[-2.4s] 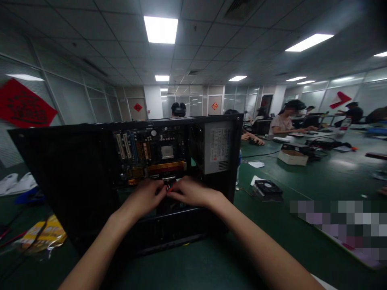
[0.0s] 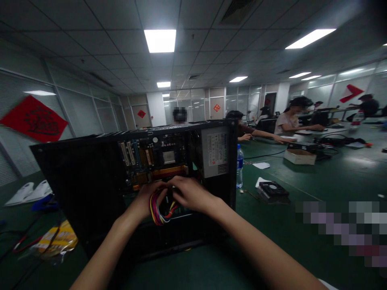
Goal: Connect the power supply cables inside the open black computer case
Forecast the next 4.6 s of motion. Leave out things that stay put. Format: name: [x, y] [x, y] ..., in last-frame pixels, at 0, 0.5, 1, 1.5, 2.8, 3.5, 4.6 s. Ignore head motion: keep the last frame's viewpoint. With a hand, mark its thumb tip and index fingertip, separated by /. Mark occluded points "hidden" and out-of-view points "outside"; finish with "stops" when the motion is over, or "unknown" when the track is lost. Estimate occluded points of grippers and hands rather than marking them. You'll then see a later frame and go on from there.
multicolored power supply cable bundle: [158, 209] [164, 208] [161, 206] [162, 195] [164, 199] [168, 199] [170, 200]
left hand: [169, 190]/[172, 190] [167, 197]/[166, 171] [163, 190]/[162, 175] [166, 187]/[166, 173] [164, 187]/[169, 180] [165, 195]/[170, 191] [167, 190]/[168, 197]
right hand: [174, 193]/[166, 189] [173, 196]/[158, 192] [171, 191]/[165, 188] [176, 179]/[169, 175] [177, 182]/[168, 181] [181, 187]/[180, 189] [183, 187]/[182, 188]

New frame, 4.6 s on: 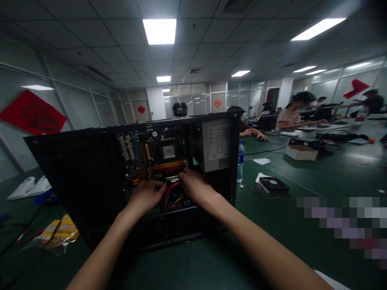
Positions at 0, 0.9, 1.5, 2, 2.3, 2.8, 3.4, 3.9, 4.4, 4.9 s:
right hand: [183, 182]/[181, 183] [181, 184]/[179, 185] [181, 184]/[178, 185] [181, 184]/[177, 184] [181, 184]/[177, 183] [176, 179]/[177, 180] [175, 180]/[176, 180] [175, 182]/[175, 182] [175, 179]/[175, 179] [181, 178]/[180, 176]

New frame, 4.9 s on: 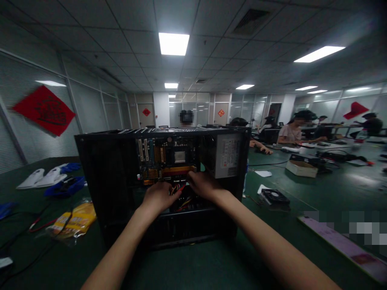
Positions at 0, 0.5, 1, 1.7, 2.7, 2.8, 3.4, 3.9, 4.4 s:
multicolored power supply cable bundle: [180, 192] [179, 192] [181, 191] [176, 199] [165, 186] [174, 191] [177, 204] [176, 196] [174, 194]
left hand: [181, 191]/[171, 195] [178, 194]/[172, 197] [179, 195]/[173, 200] [180, 188]/[171, 200] [161, 177]/[169, 167] [169, 183]/[177, 170] [178, 188]/[184, 168] [167, 184]/[168, 173] [169, 184]/[174, 181]
right hand: [189, 182]/[188, 180] [185, 196]/[183, 196] [185, 199]/[188, 202] [189, 206]/[191, 203] [184, 178]/[181, 182] [185, 179]/[180, 172] [184, 185]/[178, 184] [188, 179]/[185, 180] [190, 184]/[189, 186]

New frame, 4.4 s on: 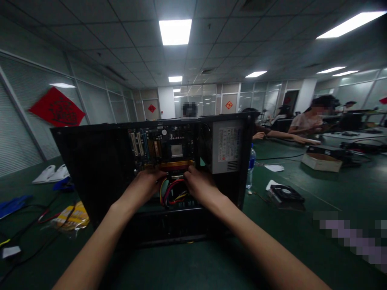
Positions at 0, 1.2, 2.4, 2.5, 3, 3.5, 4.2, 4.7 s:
left hand: [164, 180]/[170, 177] [171, 183]/[174, 181] [170, 181]/[170, 181] [170, 181]/[168, 182] [170, 181]/[168, 181] [169, 182]/[167, 182] [172, 182]/[170, 187] [172, 184]/[170, 190]
right hand: [188, 180]/[187, 181] [189, 185]/[187, 184] [189, 186]/[186, 185] [188, 185]/[185, 185] [179, 180]/[177, 180] [180, 181]/[179, 179] stops

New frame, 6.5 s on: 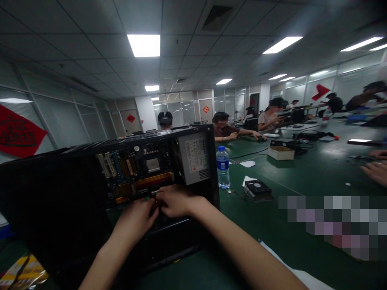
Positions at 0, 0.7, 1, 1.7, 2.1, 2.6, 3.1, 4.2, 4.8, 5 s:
multicolored power supply cable bundle: [159, 205] [154, 215] [138, 208] [140, 218] [148, 211] [146, 210] [142, 211] [155, 210] stops
left hand: [155, 208]/[155, 211] [150, 230]/[152, 202] [125, 231]/[136, 210] [148, 205]/[142, 168] [142, 201]/[142, 168] [132, 195]/[132, 189] [137, 193]/[141, 187] [152, 202]/[158, 203] [154, 199]/[156, 198] [154, 199]/[155, 197]
right hand: [162, 208]/[161, 207] [149, 200]/[156, 205] [149, 181]/[149, 186] [145, 209]/[127, 195] [151, 190]/[144, 189] [153, 191]/[145, 188] [150, 192]/[143, 189] [170, 196]/[166, 198] stops

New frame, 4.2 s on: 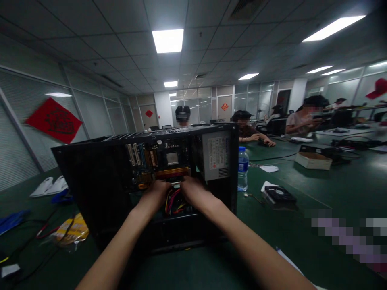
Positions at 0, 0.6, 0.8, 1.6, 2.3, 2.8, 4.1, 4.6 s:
right hand: [186, 188]/[182, 190] [185, 190]/[183, 190] [185, 191]/[183, 189] [186, 192]/[182, 190] [185, 192]/[183, 190] [186, 193]/[182, 191] [183, 191]/[178, 192] [178, 187]/[175, 187]

